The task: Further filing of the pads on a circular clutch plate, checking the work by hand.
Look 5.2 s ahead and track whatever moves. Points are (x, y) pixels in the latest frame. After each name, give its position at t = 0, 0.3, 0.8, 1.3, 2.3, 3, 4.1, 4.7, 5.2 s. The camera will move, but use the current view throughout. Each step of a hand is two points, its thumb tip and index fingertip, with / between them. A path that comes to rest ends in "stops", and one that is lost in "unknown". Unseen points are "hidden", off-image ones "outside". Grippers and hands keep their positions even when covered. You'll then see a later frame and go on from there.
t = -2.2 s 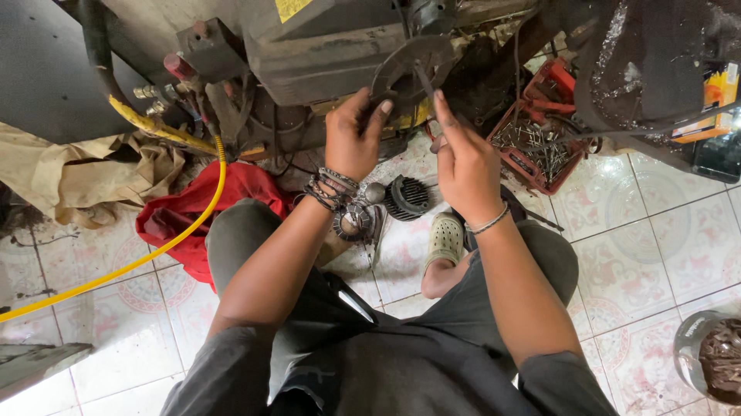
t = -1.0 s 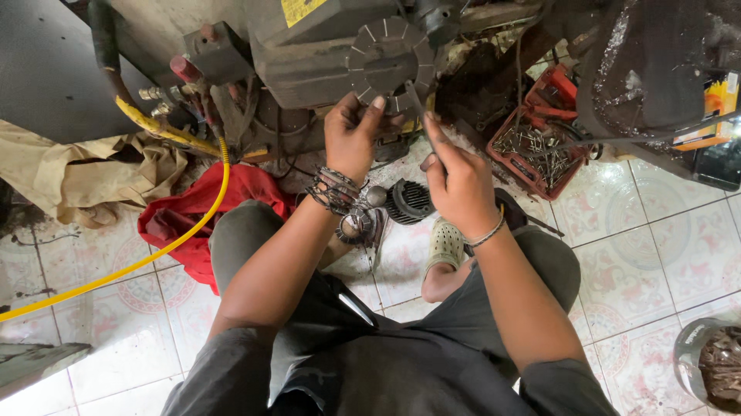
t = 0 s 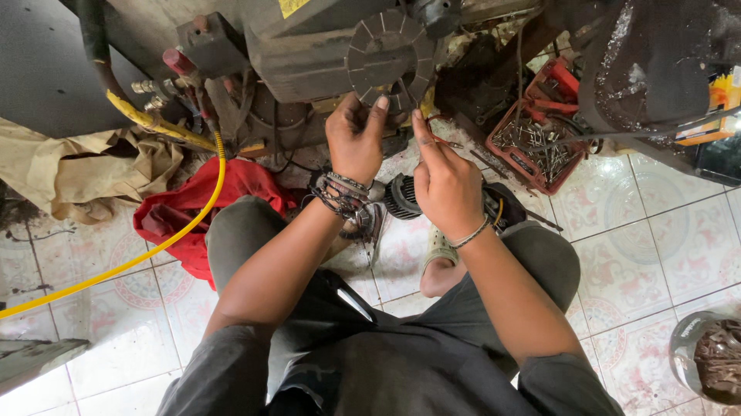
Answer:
circular clutch plate with segmented pads: (390, 60) (387, 58) (383, 61) (370, 52) (366, 49) (378, 58) (394, 73) (386, 62) (392, 69)
left hand: (370, 103)/(372, 105) (375, 97)/(379, 100) (366, 103)/(370, 108) (373, 88)/(376, 96) (363, 89)/(368, 91) (376, 92)/(381, 97) (382, 109)/(383, 118) (375, 97)/(377, 104) (382, 104)/(383, 112)

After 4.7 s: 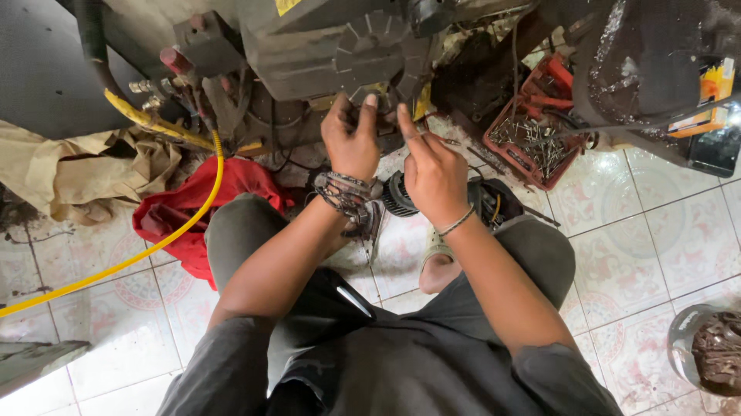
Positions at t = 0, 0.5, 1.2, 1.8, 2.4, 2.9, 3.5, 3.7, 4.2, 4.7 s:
circular clutch plate with segmented pads: (380, 61) (385, 68) (373, 64) (388, 72) (381, 63) (383, 67) (339, 36) (373, 40) (412, 71) (395, 55)
thin flat metal file: (398, 102) (396, 99) (400, 104) (401, 100) (395, 101) (396, 100) (417, 105) (415, 98) (427, 90) (424, 93)
left hand: (369, 96)/(371, 103) (376, 102)/(377, 110) (367, 97)/(372, 103) (377, 107)/(379, 110) (372, 101)/(377, 106) (378, 100)/(378, 110) (339, 73)/(340, 76) (360, 81)/(362, 81) (380, 95)/(370, 108) (373, 94)/(376, 95)
right hand: (419, 145)/(397, 109) (414, 143)/(396, 103) (421, 145)/(401, 109) (419, 141)/(399, 104) (413, 143)/(394, 107) (416, 144)/(397, 106) (432, 149)/(421, 115) (435, 141)/(421, 106) (447, 134)/(433, 98) (442, 135)/(429, 92)

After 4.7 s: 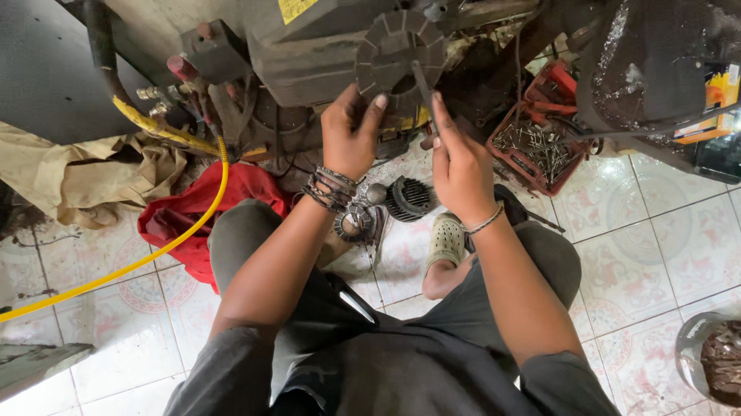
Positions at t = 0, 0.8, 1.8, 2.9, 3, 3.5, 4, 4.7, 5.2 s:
circular clutch plate with segmented pads: (399, 60) (406, 75) (411, 83) (360, 53) (361, 53) (364, 52) (377, 56) stops
thin flat metal file: (428, 97) (454, 121) (464, 127) (417, 122) (418, 133) stops
left hand: (377, 99)/(380, 100) (391, 101)/(388, 117) (390, 107)/(392, 115) (365, 90)/(356, 109) (365, 91)/(359, 105) (368, 92)/(366, 99) (365, 101)/(367, 101) (364, 99)/(364, 96) (371, 94)/(372, 90)
right hand: (446, 139)/(434, 97) (473, 138)/(453, 119) (479, 139)/(460, 123) (431, 141)/(421, 128) (430, 143)/(416, 131) (430, 143)/(415, 138) (435, 144)/(418, 139) (440, 141)/(421, 140) (435, 142)/(424, 155)

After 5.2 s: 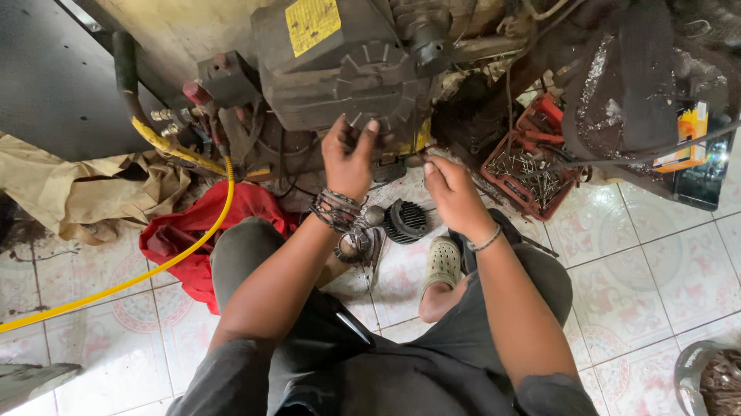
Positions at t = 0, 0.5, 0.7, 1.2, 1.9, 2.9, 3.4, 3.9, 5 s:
circular clutch plate with segmented pads: (376, 87) (372, 83) (406, 110) (433, 122) (425, 124) (392, 101) (399, 106) (400, 106) (394, 102)
thin flat metal file: (417, 161) (450, 130) (470, 129) (468, 149) (461, 150) (421, 141) (416, 143) stops
left hand: (372, 122)/(373, 119) (364, 119)/(365, 113) (395, 137)/(396, 133) (422, 157)/(421, 162) (379, 143)/(403, 155) (392, 137)/(392, 135) (396, 147)/(398, 145) (397, 145)/(399, 142) (395, 141)/(398, 139)
right hand: (431, 168)/(421, 180) (455, 152)/(438, 141) (455, 147)/(449, 130) (452, 146)/(448, 144) (446, 148)/(438, 143) (433, 164)/(424, 149) (428, 162)/(413, 158) (422, 159)/(416, 152) (422, 160)/(415, 151)

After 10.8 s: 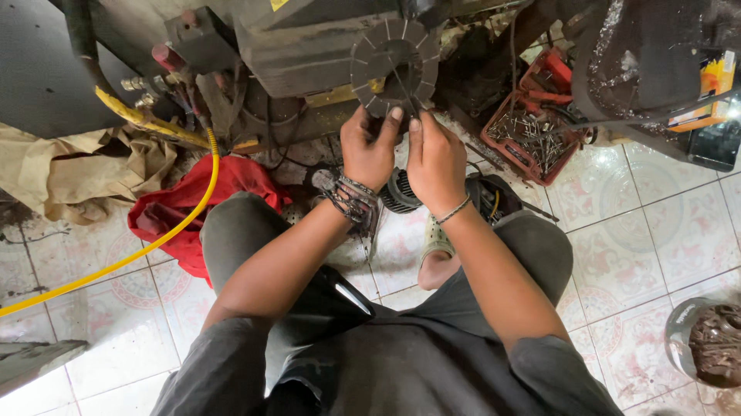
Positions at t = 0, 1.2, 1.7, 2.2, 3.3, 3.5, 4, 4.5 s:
circular clutch plate with segmented pads: (395, 68) (394, 66) (384, 58) (396, 69) (387, 61) (388, 64) (371, 51) (364, 42)
thin flat metal file: (411, 102) (413, 103) (411, 106) (414, 99) (410, 106) (411, 106) (409, 117) (437, 102)
left hand: (393, 111)/(395, 109) (393, 112)/(395, 110) (385, 103)/(389, 100) (396, 112)/(398, 106) (387, 106)/(390, 102) (388, 109)/(390, 108) (376, 94)/(378, 94) (358, 82)/(345, 100)
right hand: (414, 122)/(412, 118) (416, 124)/(415, 118) (415, 126)/(415, 118) (417, 119)/(415, 112) (414, 126)/(415, 117) (414, 122)/(413, 113) (416, 132)/(412, 135) (443, 123)/(418, 110)

